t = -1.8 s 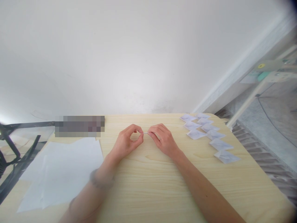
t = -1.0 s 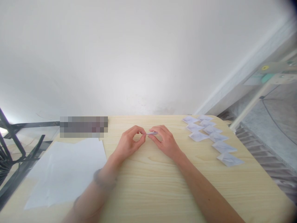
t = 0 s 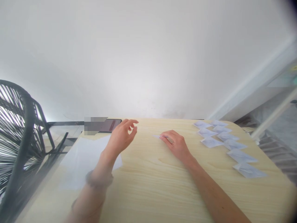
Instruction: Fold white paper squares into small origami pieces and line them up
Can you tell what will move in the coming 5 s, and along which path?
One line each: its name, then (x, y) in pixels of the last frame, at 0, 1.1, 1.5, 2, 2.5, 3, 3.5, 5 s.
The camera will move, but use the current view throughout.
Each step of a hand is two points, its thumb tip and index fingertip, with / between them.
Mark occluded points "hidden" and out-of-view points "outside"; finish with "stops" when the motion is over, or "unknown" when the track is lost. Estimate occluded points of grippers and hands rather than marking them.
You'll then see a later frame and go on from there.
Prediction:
white origami paper boat: (160, 137) (158, 138) (158, 138) (156, 138) (156, 137) (156, 139) (154, 142) (153, 139)
left hand: (135, 128)/(138, 124) (128, 132)/(132, 125) (153, 142)/(161, 137) (153, 139)/(158, 138) (152, 138)/(156, 137) (153, 140)/(155, 140) (153, 141)/(155, 142) (156, 141)/(154, 133)

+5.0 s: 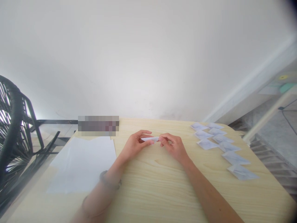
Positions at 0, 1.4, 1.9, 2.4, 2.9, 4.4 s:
left hand: (154, 142)/(152, 134) (152, 141)/(152, 142) (153, 141)/(154, 142) (150, 137)/(153, 136) (150, 136)/(154, 135) (153, 140)/(156, 136)
right hand: (162, 139)/(159, 141) (159, 142)/(158, 147) (158, 144)/(158, 148) (157, 145)/(161, 150) (158, 146)/(164, 152) (156, 146)/(158, 153)

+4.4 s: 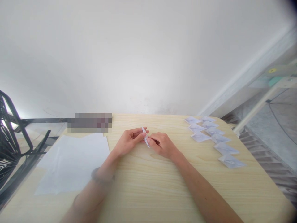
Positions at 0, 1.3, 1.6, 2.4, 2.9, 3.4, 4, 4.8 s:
left hand: (146, 135)/(150, 131) (145, 137)/(140, 143) (143, 137)/(139, 143) (146, 136)/(148, 137) (144, 131)/(148, 131) (145, 132)/(147, 133) (148, 137)/(148, 135) (151, 141)/(151, 142)
right hand: (150, 141)/(152, 147) (152, 136)/(154, 141) (152, 135)/(154, 140) (153, 136)/(148, 133) (156, 137)/(148, 134) (152, 135)/(150, 133) (153, 133)/(152, 137) (152, 135)/(150, 136)

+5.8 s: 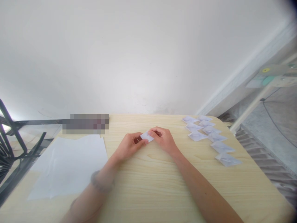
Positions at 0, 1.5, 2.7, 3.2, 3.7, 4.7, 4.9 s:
left hand: (148, 141)/(146, 144) (144, 133)/(146, 133) (144, 134)/(145, 134) (146, 135)/(146, 135) (147, 140)/(147, 138) (146, 136)/(148, 135) (144, 134)/(146, 134)

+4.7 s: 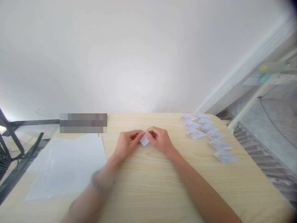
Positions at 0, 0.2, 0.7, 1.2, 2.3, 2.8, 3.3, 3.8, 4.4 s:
white origami paper boat: (144, 140) (144, 137) (143, 129) (144, 130) (144, 134) (144, 133) (145, 131) (144, 133) (144, 135)
left hand: (144, 134)/(147, 133) (142, 132)/(144, 132) (134, 125)/(137, 125) (136, 128)/(142, 129) (141, 137)/(142, 136) (141, 134)/(141, 130) (141, 136)/(145, 132) (141, 136)/(144, 134) (141, 135)/(143, 135)
right hand: (148, 134)/(147, 137) (149, 132)/(147, 134) (154, 127)/(152, 127) (155, 127)/(153, 127) (148, 138)/(148, 135) (150, 133)/(151, 131) (152, 131)/(148, 131) (148, 135)/(145, 135) (148, 135)/(145, 136)

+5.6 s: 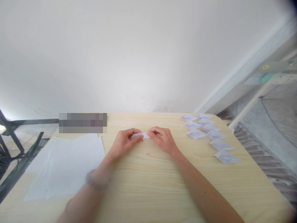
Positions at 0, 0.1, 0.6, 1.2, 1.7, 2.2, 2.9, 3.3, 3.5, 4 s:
left hand: (142, 137)/(143, 136) (142, 136)/(143, 134) (139, 130)/(142, 129) (141, 133)/(139, 123) (142, 135)/(143, 135) (141, 134)/(143, 131) (140, 133)/(140, 131) (141, 134)/(141, 131) (143, 135)/(143, 134) (142, 135)/(142, 132)
right hand: (150, 133)/(147, 136) (150, 132)/(148, 135) (153, 129)/(152, 129) (150, 134)/(149, 123) (148, 135)/(146, 134) (150, 132)/(148, 130) (153, 129)/(150, 130) (151, 132)/(149, 129) (149, 135)/(148, 133) (152, 131)/(148, 134)

